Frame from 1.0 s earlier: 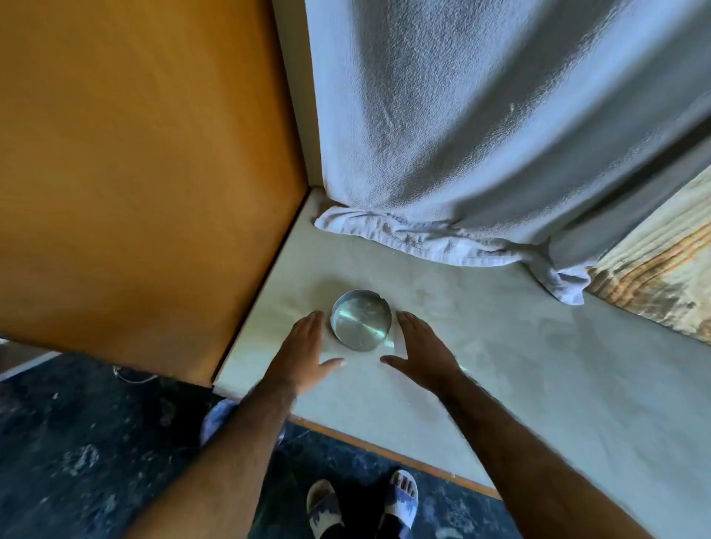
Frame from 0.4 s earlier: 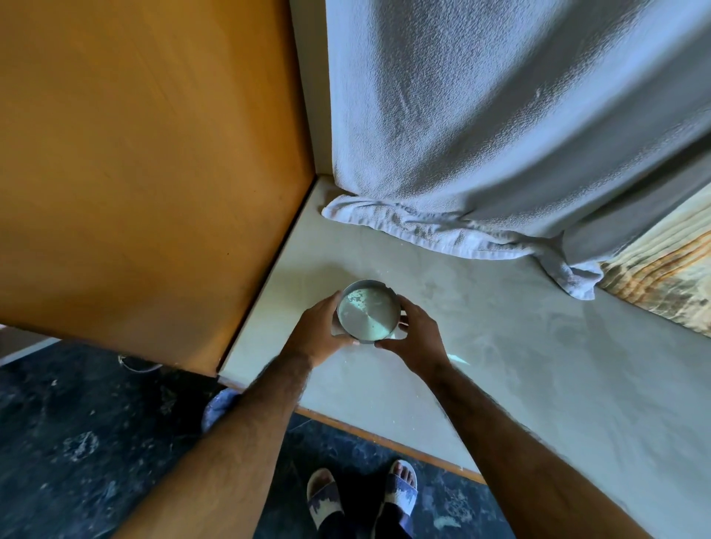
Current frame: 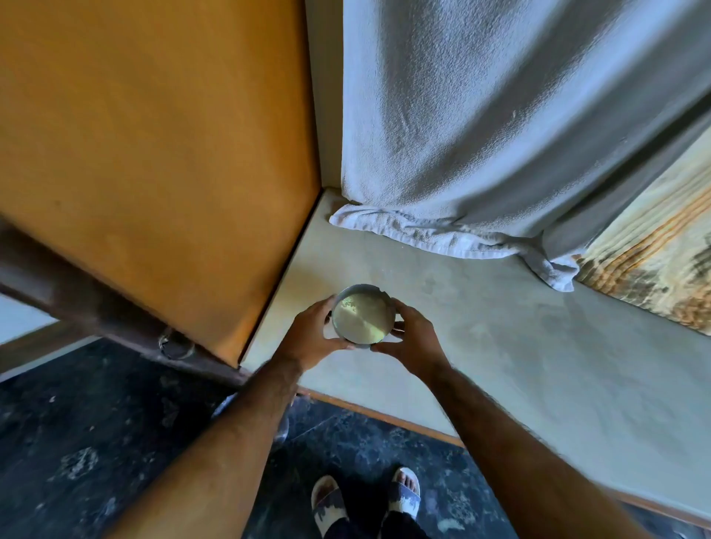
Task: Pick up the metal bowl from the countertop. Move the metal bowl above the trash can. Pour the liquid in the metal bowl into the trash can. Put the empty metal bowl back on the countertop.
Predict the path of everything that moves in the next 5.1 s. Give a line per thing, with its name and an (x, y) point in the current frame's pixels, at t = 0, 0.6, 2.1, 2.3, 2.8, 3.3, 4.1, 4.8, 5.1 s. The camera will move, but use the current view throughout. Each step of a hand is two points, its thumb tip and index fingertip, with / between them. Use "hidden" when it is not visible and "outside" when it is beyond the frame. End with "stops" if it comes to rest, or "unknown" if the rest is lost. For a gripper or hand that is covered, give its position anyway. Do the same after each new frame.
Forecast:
round metal bowl: (363, 316) (311, 399) (215, 414) (229, 415) (228, 421) (222, 413) (223, 432) (191, 428) (184, 434)
left hand: (357, 348)/(341, 296) (308, 450)/(279, 385) (201, 427)/(198, 426) (218, 416)/(216, 419) (216, 421)/(215, 432) (209, 420)/(211, 428) (208, 450)/(204, 431) (166, 442)/(166, 433) (153, 446)/(158, 437)
right hand: (370, 351)/(388, 303) (335, 439)/(336, 370) (228, 416)/(237, 412) (242, 408)/(248, 412) (242, 416)/(247, 420) (237, 411)/(240, 413) (239, 417)/(240, 425) (214, 422)/(217, 412) (209, 426)/(211, 417)

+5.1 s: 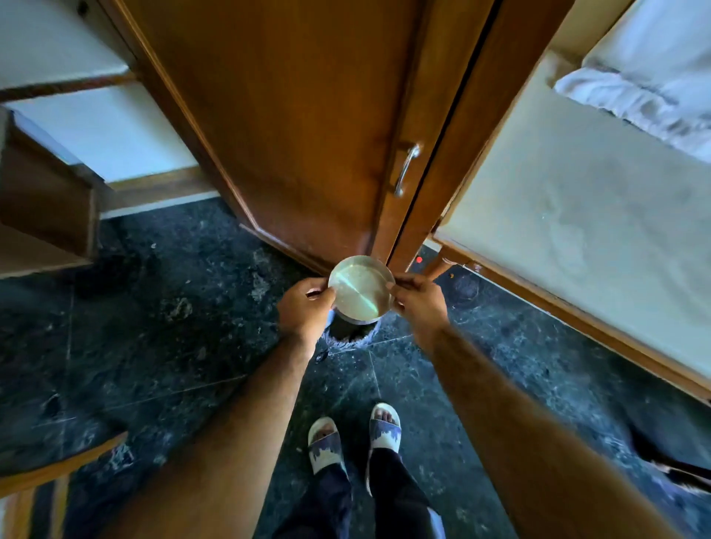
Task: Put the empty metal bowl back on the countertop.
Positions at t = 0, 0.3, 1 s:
round metal bowl: (361, 289) (453, 267) (666, 189)
left hand: (334, 291)/(332, 284) (417, 263)/(410, 251) (628, 188)/(614, 178)
right hand: (385, 289)/(386, 280) (488, 266)/(486, 260) outside/(708, 187)

